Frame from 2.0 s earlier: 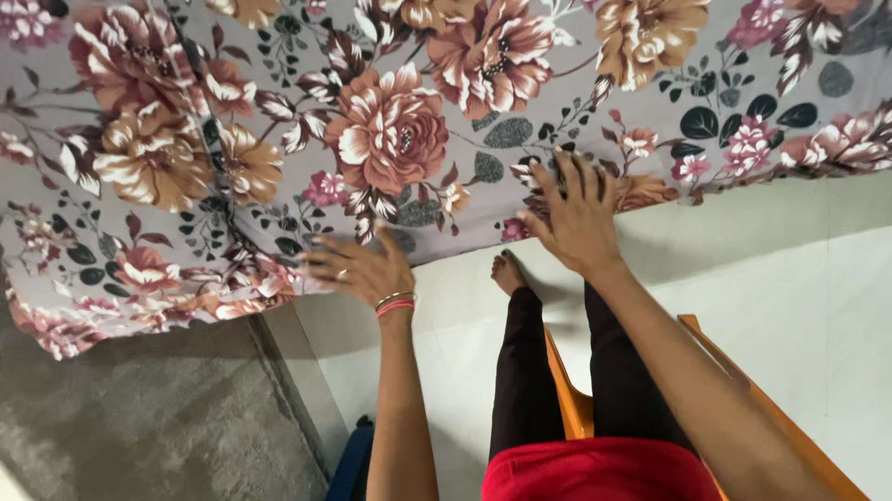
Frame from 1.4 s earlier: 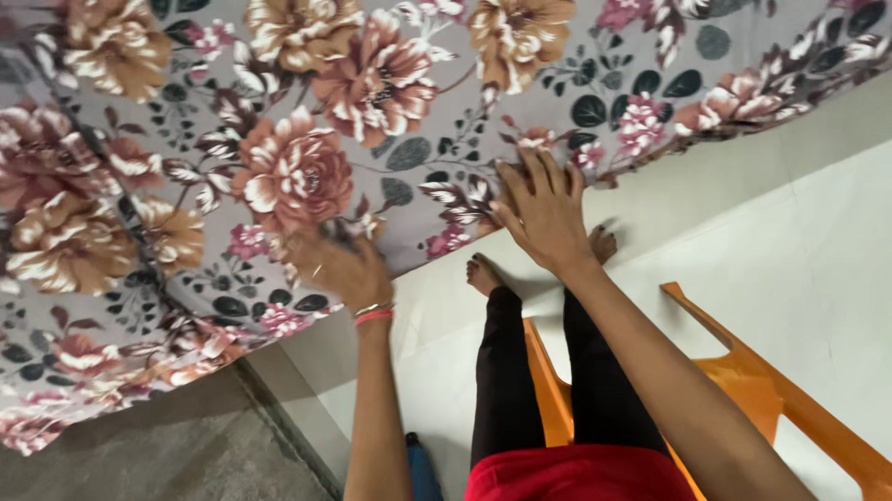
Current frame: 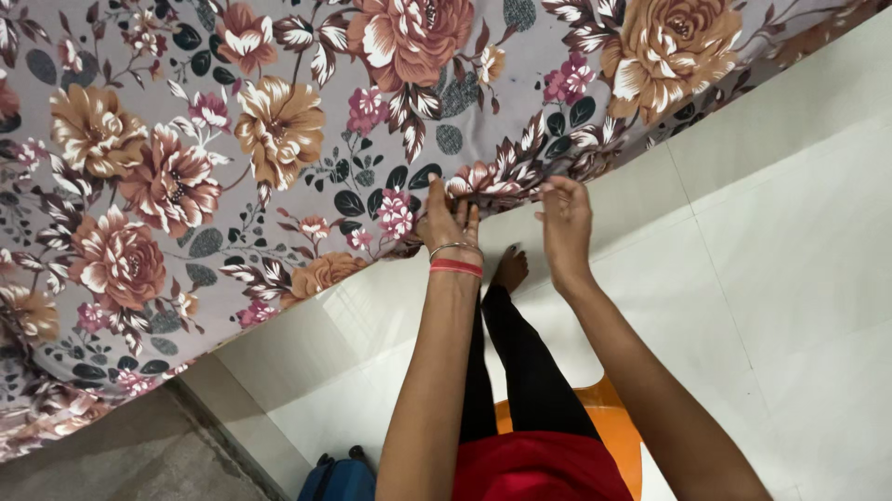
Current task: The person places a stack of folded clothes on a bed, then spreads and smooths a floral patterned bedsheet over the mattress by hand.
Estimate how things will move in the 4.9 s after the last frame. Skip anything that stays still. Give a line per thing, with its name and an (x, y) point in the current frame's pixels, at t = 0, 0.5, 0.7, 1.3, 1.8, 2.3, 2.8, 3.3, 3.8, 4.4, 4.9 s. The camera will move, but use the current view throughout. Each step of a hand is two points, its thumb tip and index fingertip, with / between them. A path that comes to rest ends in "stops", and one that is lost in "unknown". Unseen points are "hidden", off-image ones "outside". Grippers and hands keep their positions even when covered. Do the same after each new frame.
grey floral bedsheet: (293, 153) (283, 108) (279, 115) (300, 96) (410, 71) (435, 48) (442, 44) (439, 54) (406, 78) (320, 98) (261, 130)
left hand: (435, 178)/(445, 188) (460, 179)/(467, 182) (454, 163)/(465, 175) (468, 181)/(462, 179) (549, 98)/(510, 125) (567, 134)/(548, 180) (630, 113)/(576, 100) (666, 12)/outside (518, 139)/(501, 119) (368, 183)/(310, 179) (258, 252)/(208, 274)
right hand: (552, 184)/(553, 179) (565, 137)/(569, 153) (545, 122)/(541, 125) outside outside outside outside outside (700, 35)/(709, 5) (643, 51)/(701, 16) (411, 160)/(400, 107)

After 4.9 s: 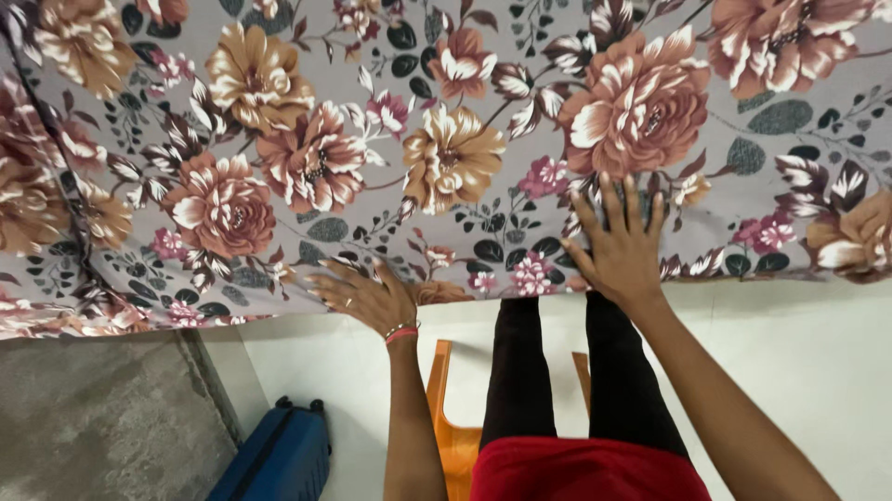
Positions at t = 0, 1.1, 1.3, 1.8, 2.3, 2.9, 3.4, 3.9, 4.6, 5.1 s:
grey floral bedsheet: (432, 150) (584, 110) (635, 114) (792, 97) (784, 60) (819, 70) outside outside outside outside
left hand: (375, 258)/(319, 261) (668, 211)/(639, 164) (740, 208)/(700, 160) (829, 258)/(775, 245) (881, 225)/(872, 229) (872, 209)/(870, 225) outside outside outside outside
right hand: (564, 239)/(577, 188) (688, 247)/(716, 201) (724, 276)/(742, 236) outside outside outside outside outside outside outside

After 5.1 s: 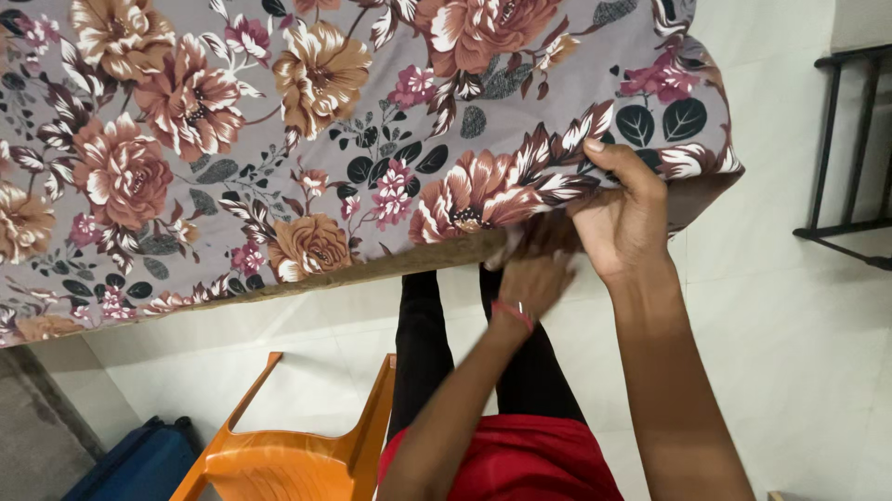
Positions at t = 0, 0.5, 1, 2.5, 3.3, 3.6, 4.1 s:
grey floral bedsheet: (334, 139) (345, 135) (347, 127) (316, 149) (326, 163) (323, 165) (322, 170)
left hand: (574, 264)/(575, 226) (575, 244)/(567, 228) (605, 191)/(593, 160) (416, 256)/(417, 267) (505, 238)/(514, 229) (494, 234)/(517, 237) (412, 193)/(373, 156)
right hand: (599, 146)/(594, 141) (603, 152)/(591, 137) (598, 149)/(592, 144) (697, 190)/(690, 183) (528, 194)/(536, 167) (552, 201)/(577, 162) (491, 173)/(522, 123)

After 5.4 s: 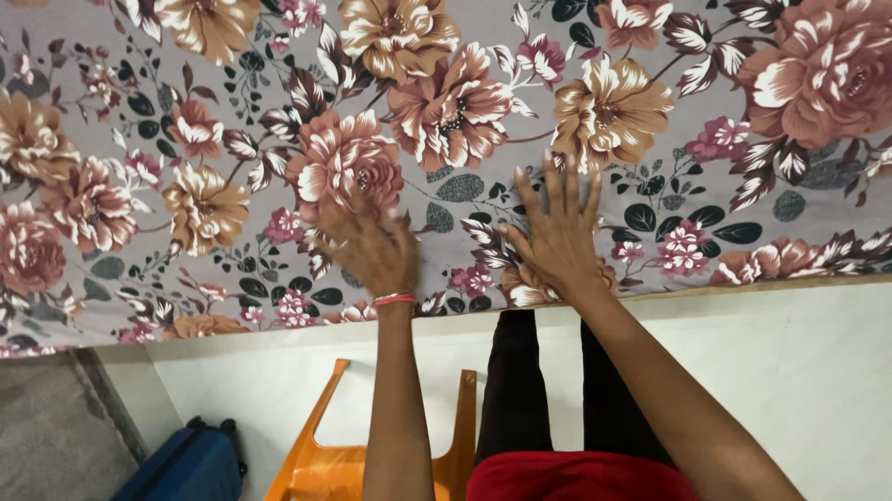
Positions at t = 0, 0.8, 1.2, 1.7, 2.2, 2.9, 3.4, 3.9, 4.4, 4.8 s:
grey floral bedsheet: (425, 160) (487, 111) (586, 76) (723, 46) (677, 17) (606, 45) (675, 37) outside outside outside
left hand: (394, 216)/(351, 191) (445, 224)/(389, 219) (763, 238)/(752, 179) outside outside outside outside outside outside outside
right hand: (505, 228)/(525, 175) (746, 201)/(820, 169) outside outside (883, 207)/outside outside outside outside outside outside

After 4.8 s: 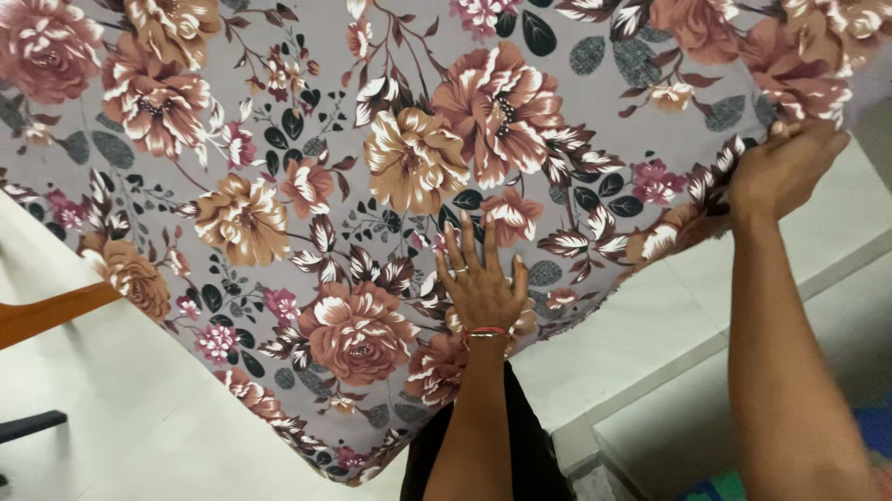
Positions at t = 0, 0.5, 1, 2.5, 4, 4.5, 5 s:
grey floral bedsheet: (390, 181) (395, 153) (394, 101) (582, 26) outside outside outside
left hand: (516, 260)/(485, 218) (516, 258)/(486, 218) (516, 260)/(486, 219) (650, 107)/(630, 53) (658, 99)/(634, 47) (651, 100)/(626, 53) (660, 76)/(623, 34)
right hand: (794, 132)/(803, 128) (630, 153)/(666, 89) (657, 138)/(691, 85) outside outside outside outside

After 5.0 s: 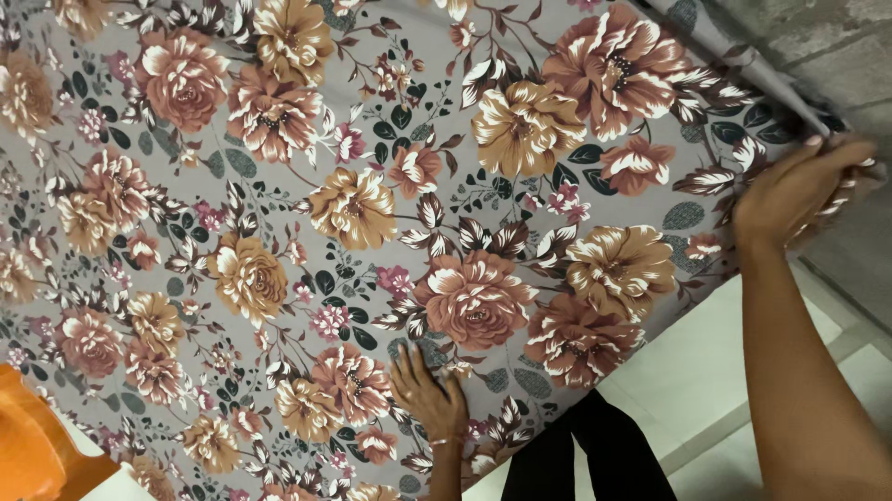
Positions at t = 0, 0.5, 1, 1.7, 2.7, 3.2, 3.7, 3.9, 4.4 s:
grey floral bedsheet: (369, 230) (368, 212) (376, 162) (262, 166) (218, 134) (284, 147) (283, 157) (245, 125) (286, 182)
left hand: (442, 365)/(412, 340) (572, 166)/(549, 131) (677, 235)/(667, 171) (545, 168)/(542, 144) (601, 95)/(617, 101) outside/(873, 53) (848, 169)/(843, 171) (859, 198)/(866, 189) outside
right hand: (810, 148)/(835, 141) (760, 174)/(842, 147) (848, 181)/outside outside (546, 392)/(551, 406) outside outside outside outside

